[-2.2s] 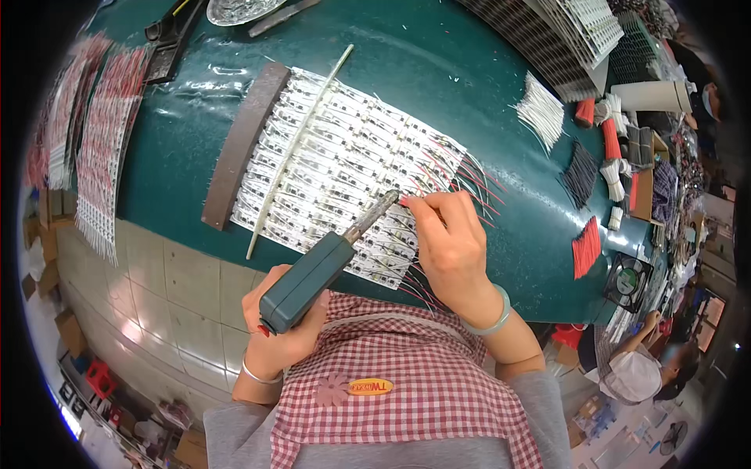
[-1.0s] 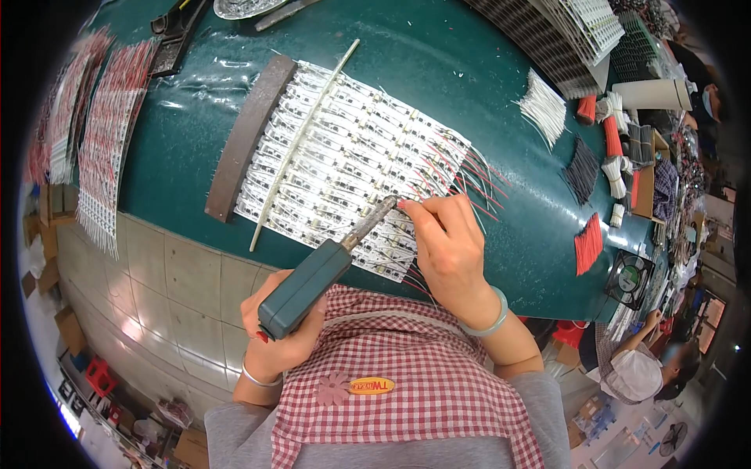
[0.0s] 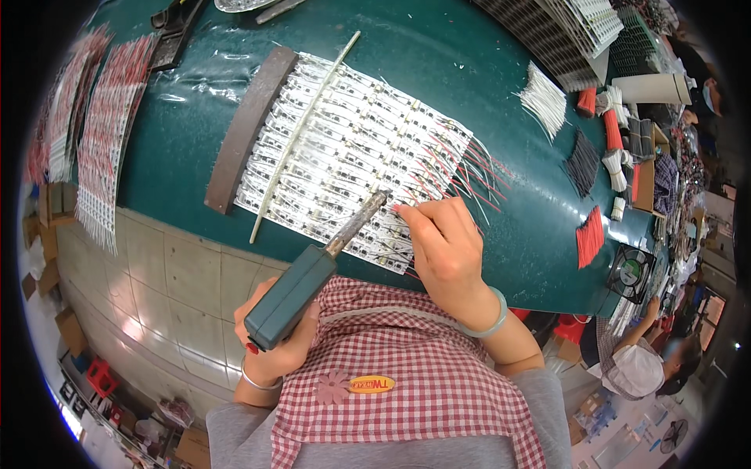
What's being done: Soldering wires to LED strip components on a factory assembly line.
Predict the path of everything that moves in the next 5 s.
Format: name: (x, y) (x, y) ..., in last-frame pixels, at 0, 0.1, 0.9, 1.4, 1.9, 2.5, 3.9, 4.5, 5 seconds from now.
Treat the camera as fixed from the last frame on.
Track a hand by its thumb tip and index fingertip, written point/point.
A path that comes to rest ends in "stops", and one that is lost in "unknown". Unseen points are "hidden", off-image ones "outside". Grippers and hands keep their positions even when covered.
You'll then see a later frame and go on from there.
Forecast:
dark green soldering gun: (296, 291) (297, 292) (288, 298) (291, 301) (297, 300) (287, 311) (295, 316) (306, 312) (296, 317)
left hand: (311, 310)/(304, 287) (312, 310)/(305, 290) (307, 315)/(299, 295) (305, 318)/(298, 299) (310, 317)/(303, 301) (305, 325)/(297, 307) (310, 331)/(303, 314) (317, 325)/(308, 312) (314, 332)/(306, 314)
right hand: (417, 227)/(406, 206) (415, 225)/(404, 206) (414, 229)/(402, 205) (404, 237)/(394, 220) (408, 240)/(396, 220) (407, 241)/(400, 226) (410, 246)/(400, 232) stops

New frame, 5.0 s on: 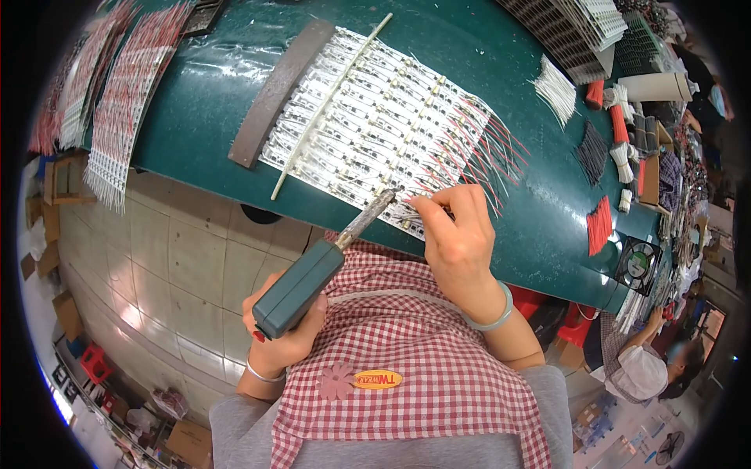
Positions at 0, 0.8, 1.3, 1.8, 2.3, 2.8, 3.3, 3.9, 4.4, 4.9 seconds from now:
dark green soldering gun: (303, 284) (313, 292) (305, 294) (303, 300) (309, 305) (278, 294) (188, 109) (203, 111) (208, 102) (208, 102)
thin pale rod: (324, 102) (324, 102) (324, 102) (324, 102) (324, 102) (324, 102) (324, 102) (324, 102) (324, 102) (352, 109)
left hand: (320, 301)/(314, 281) (323, 305)/(316, 290) (319, 310)/(314, 293) (315, 317)/(310, 300) (321, 318)/(313, 302) (303, 318)/(287, 292) (189, 131)/(206, 137) (224, 115)/(204, 131) (295, 133)/(283, 129) (284, 146)/(275, 140)
right hand: (428, 217)/(420, 200) (421, 229)/(414, 215) (420, 229)/(416, 214) (412, 234)/(409, 225) (412, 237)/(411, 227) (413, 239)/(412, 232) (404, 253)/(408, 194) (466, 190)/(467, 153) (434, 191)/(432, 133) (431, 190)/(429, 132)

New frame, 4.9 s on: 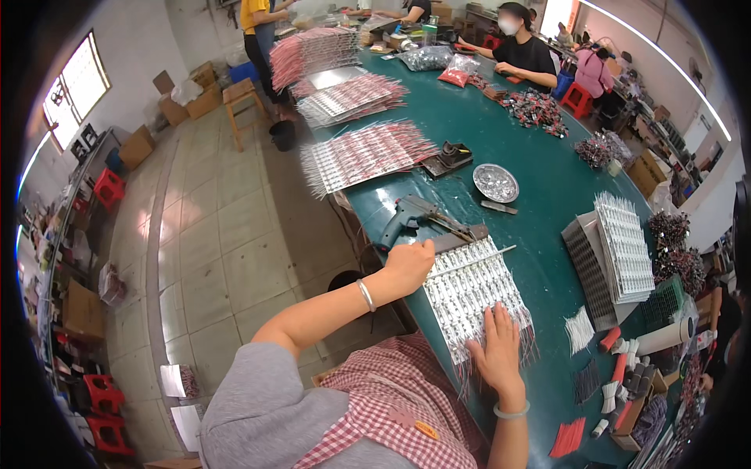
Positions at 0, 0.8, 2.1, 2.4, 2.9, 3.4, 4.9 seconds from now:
thin pale rod: (469, 264) (464, 262) (391, 337) (389, 337) (390, 335) (411, 322) (494, 290)
left hand: (420, 263)/(421, 255) (415, 266)/(408, 266) (316, 364)/(324, 368) (317, 364)/(326, 368) (314, 362)/(322, 368) (331, 349)/(334, 352) (414, 326)/(423, 322)

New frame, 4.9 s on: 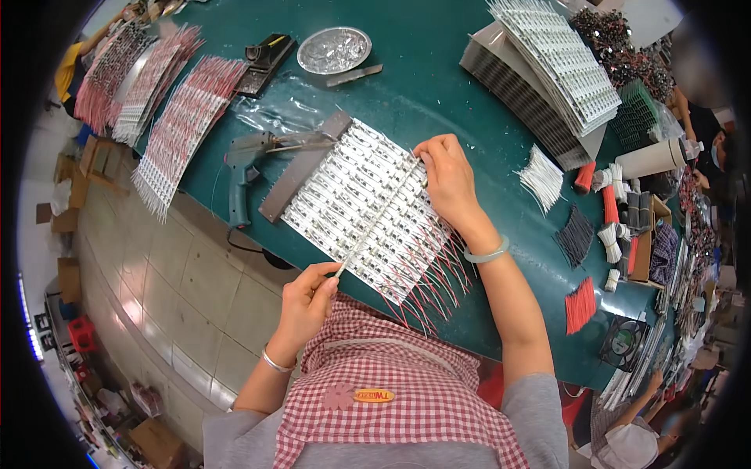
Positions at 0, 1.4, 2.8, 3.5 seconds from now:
thin pale rod: (379, 216) (399, 220) (337, 200) (243, 106)
left hand: (332, 280)/(340, 267) (340, 296)/(371, 243) (311, 287)/(315, 243) (203, 177)/(205, 168)
right hand: (424, 155)/(418, 155) (417, 181)/(433, 172) (380, 288)/(374, 261) (368, 288)/(360, 243)

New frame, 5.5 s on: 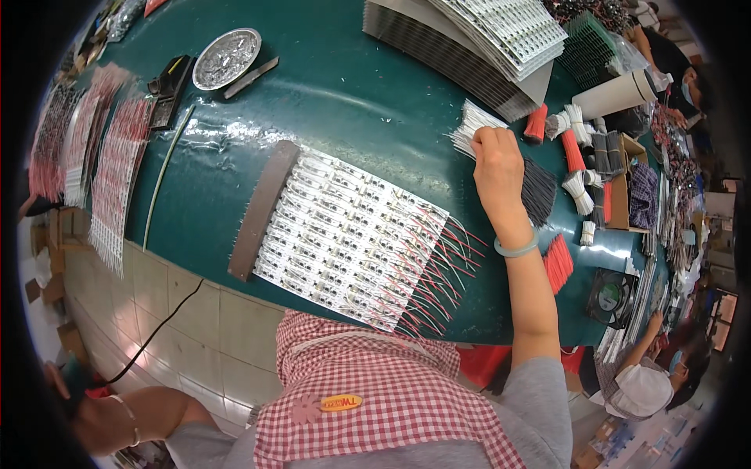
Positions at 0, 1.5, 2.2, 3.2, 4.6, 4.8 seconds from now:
dark green soldering gun: (70, 381) (271, 252) (310, 253) (302, 267) (309, 274) (292, 281)
small bunch of white wires: (479, 136) (403, 190) (395, 192) (395, 195) (388, 202) (389, 200)
right hand: (475, 143)/(478, 141) (424, 201)/(410, 186) (420, 204)/(403, 186) (414, 209)/(402, 190) (411, 217)/(396, 198) (411, 218)/(396, 200)

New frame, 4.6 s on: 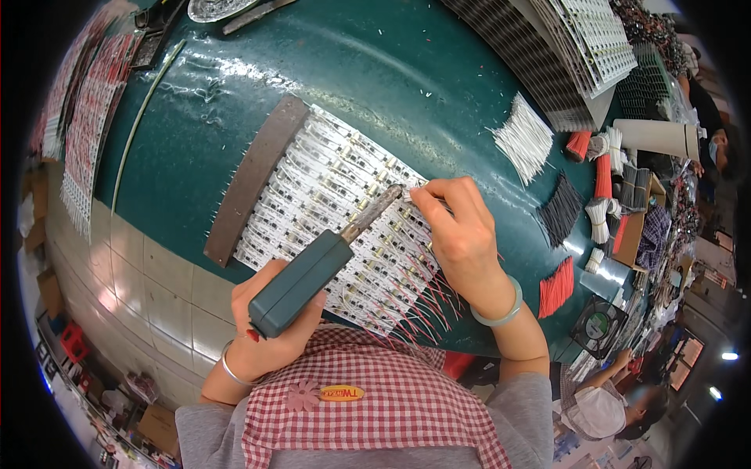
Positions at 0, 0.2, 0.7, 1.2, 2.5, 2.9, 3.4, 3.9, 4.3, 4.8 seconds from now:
dark green soldering gun: (305, 278) (284, 282) (292, 288) (301, 289) (254, 266) (265, 283) (289, 298) (292, 301) (290, 302) (287, 309)
small bunch of white wires: (410, 193) (411, 191) (403, 207) (401, 207) (402, 204) (397, 218) (393, 222) (392, 220) (394, 221) (386, 231)
left hand: (318, 296)/(308, 279) (307, 304)/(298, 278) (309, 306)/(300, 283) (313, 304)/(302, 287) (293, 320)/(278, 270) (294, 321)/(283, 292) (304, 320)/(299, 298) (307, 319)/(299, 302) (306, 321)/(298, 300) (299, 326)/(292, 306)
right hand: (432, 215)/(421, 192) (431, 216)/(421, 194) (426, 224)/(413, 205) (428, 224)/(413, 204) (421, 229)/(411, 204) (419, 239)/(407, 218) (417, 238)/(405, 219) (417, 237)/(405, 219) (419, 236)/(405, 218) (413, 247)/(397, 229)

